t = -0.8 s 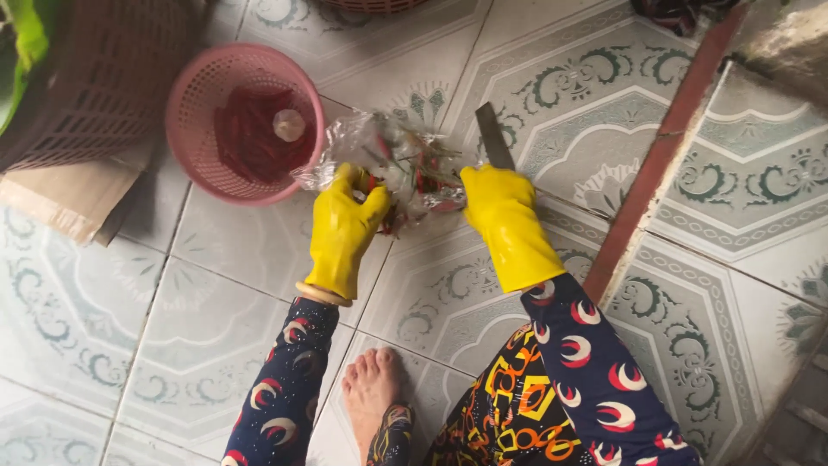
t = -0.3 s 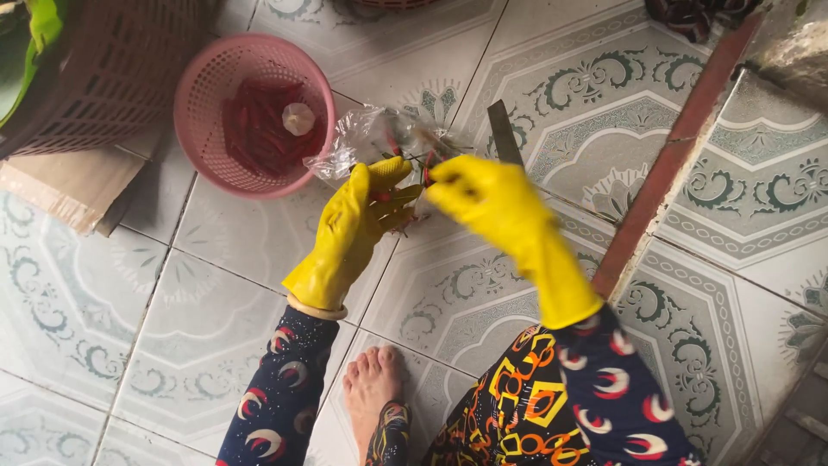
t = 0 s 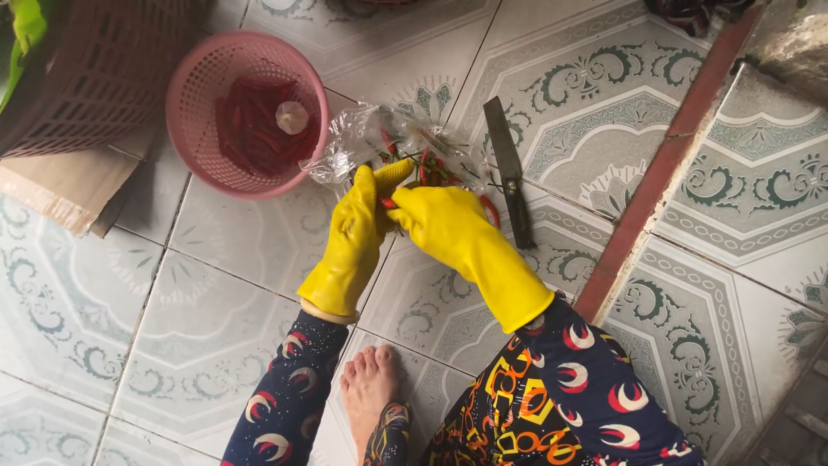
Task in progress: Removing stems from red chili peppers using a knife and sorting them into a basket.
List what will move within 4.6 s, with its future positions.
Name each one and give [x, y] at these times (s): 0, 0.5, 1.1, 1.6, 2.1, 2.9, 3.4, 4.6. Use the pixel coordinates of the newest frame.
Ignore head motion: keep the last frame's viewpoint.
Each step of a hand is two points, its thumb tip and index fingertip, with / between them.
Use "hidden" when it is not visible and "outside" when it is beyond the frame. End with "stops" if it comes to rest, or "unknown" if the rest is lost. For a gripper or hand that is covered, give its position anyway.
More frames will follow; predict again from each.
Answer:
red chili pepper: hidden hidden hidden [389, 142] [448, 187] hidden hidden hidden
left hand: [367, 168]/[408, 164] [298, 171]/[331, 148] [398, 204]/[402, 177] [363, 195]/[367, 168] [374, 197]/[372, 169] [339, 184]/[336, 169] [378, 210]/[395, 191] [395, 151]/[408, 143]
right hand: [397, 211]/[397, 194] [413, 174]/[426, 180] [465, 166]/[449, 140] [392, 153]/[401, 141] [462, 189]/[453, 175] [438, 175]/[431, 164] [424, 156]/[433, 127] [458, 151]/[455, 131]

